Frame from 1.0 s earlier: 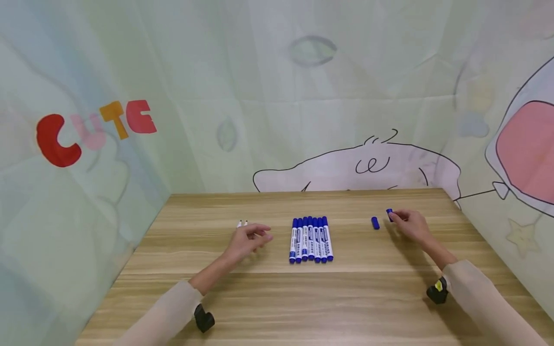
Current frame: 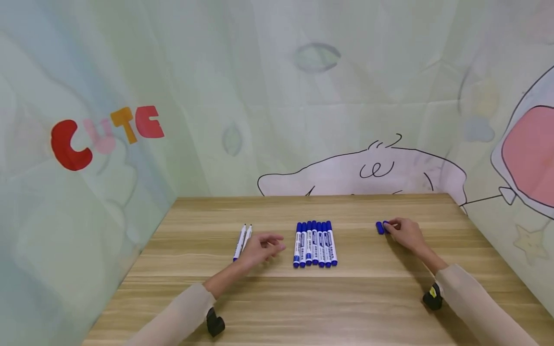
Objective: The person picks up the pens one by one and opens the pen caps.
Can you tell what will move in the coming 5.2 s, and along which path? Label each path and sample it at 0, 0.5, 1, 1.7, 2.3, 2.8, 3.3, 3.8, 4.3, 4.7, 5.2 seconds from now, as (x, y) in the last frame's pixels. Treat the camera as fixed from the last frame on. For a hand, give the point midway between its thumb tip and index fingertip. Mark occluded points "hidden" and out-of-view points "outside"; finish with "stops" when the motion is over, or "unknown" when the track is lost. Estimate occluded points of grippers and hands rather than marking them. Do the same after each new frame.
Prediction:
white and blue marker: (298, 245) (298, 245) (298, 245) (298, 245) (298, 245) (297, 245) (296, 245) (288, 247) (285, 243) (286, 237) (293, 238)
blue marker cap: (299, 227) (299, 227) (299, 227) (299, 227) (299, 227) (299, 227) (299, 227) (296, 228) (296, 228) (299, 224) (314, 237)
left hand: (273, 242) (277, 242) (278, 241) (276, 241) (284, 236) (289, 236) (287, 239) (281, 244) (277, 243) (275, 237) (284, 237)
right hand: (374, 224) (374, 223) (380, 225) (381, 224) (361, 228) (347, 231) (345, 233) (346, 235) (346, 236) (345, 236) (340, 234)

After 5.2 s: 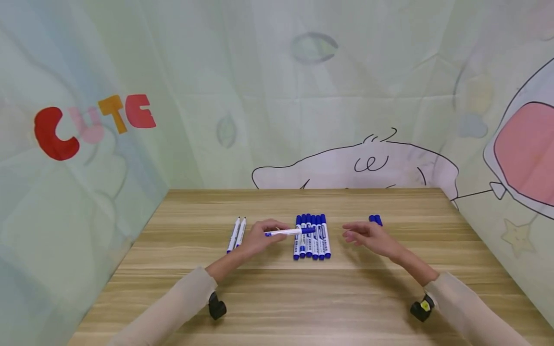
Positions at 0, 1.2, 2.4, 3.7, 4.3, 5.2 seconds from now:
white and blue marker: (287, 232) (302, 234) (306, 227) (277, 212) (274, 220) (260, 221)
blue marker cap: (308, 231) (325, 232) (325, 227) (341, 207) (338, 216) (347, 219)
left hand: (278, 230) (295, 233) (300, 230) (268, 217) (266, 220) (252, 221)
right hand: (334, 228) (304, 233) (311, 231) (331, 216) (326, 222) (335, 223)

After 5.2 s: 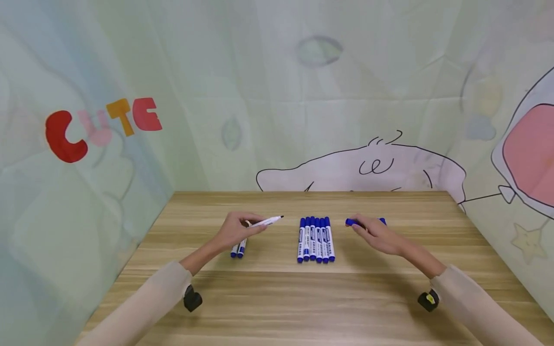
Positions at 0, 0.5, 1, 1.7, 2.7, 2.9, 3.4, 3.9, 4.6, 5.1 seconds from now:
white and blue marker: (264, 223) (249, 225) (231, 225) (224, 234) (230, 237) stops
blue marker cap: (351, 222) (358, 225) (364, 225) (378, 215) (392, 214) (396, 214) (399, 216) (396, 216) (390, 221) (389, 223)
left hand: (256, 223) (242, 221) (224, 218) (216, 229) (224, 233) (225, 233) (226, 231) (222, 227) (238, 227) (248, 231)
right hand: (339, 226) (343, 228) (349, 226) (364, 218) (379, 217) (382, 217) (386, 218) (383, 218) (378, 220) (377, 220)

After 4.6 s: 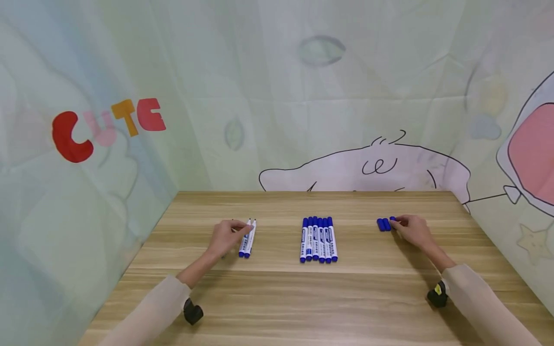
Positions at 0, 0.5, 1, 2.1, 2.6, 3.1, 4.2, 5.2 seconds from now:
white and blue marker: (304, 240) (304, 240) (304, 240) (304, 240) (304, 240) (302, 240) (291, 234) (301, 239)
blue marker cap: (305, 222) (305, 222) (305, 222) (305, 222) (305, 222) (305, 222) (305, 224) (323, 236)
left hand: (241, 227) (251, 231) (262, 231) (286, 232) (293, 234) (293, 235) (280, 235) (294, 238)
right hand: (381, 221) (380, 221) (384, 220) (374, 219) (363, 223) (360, 225) (353, 226) (323, 222)

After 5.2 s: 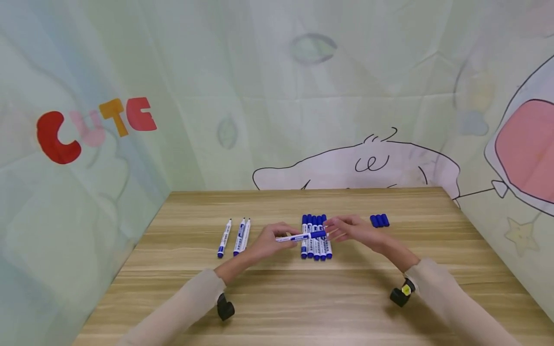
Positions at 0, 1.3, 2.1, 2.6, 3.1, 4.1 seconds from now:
white and blue marker: (296, 237) (300, 235) (300, 233) (302, 234) (296, 229) (283, 218)
blue marker cap: (318, 234) (322, 236) (321, 233) (323, 234) (328, 232) (338, 228)
left hand: (289, 237) (296, 236) stops
right hand: (318, 220) (307, 241) stops

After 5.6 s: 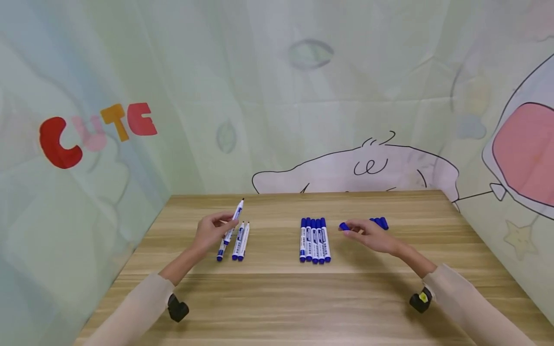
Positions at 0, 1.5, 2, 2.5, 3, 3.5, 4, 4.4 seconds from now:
white and blue marker: (233, 223) (211, 242) (217, 240) (222, 241) (225, 242) (224, 248) stops
blue marker cap: (345, 227) (366, 220) (373, 220) (378, 217) (384, 214) (392, 212) (396, 216) (390, 220)
left hand: (227, 218) (206, 237) (212, 236) (216, 236) (219, 236) (220, 228) (233, 227) (241, 231)
right hand: (331, 231) (353, 223) (361, 221) (365, 218) (370, 215) (379, 213) (382, 216) (379, 219)

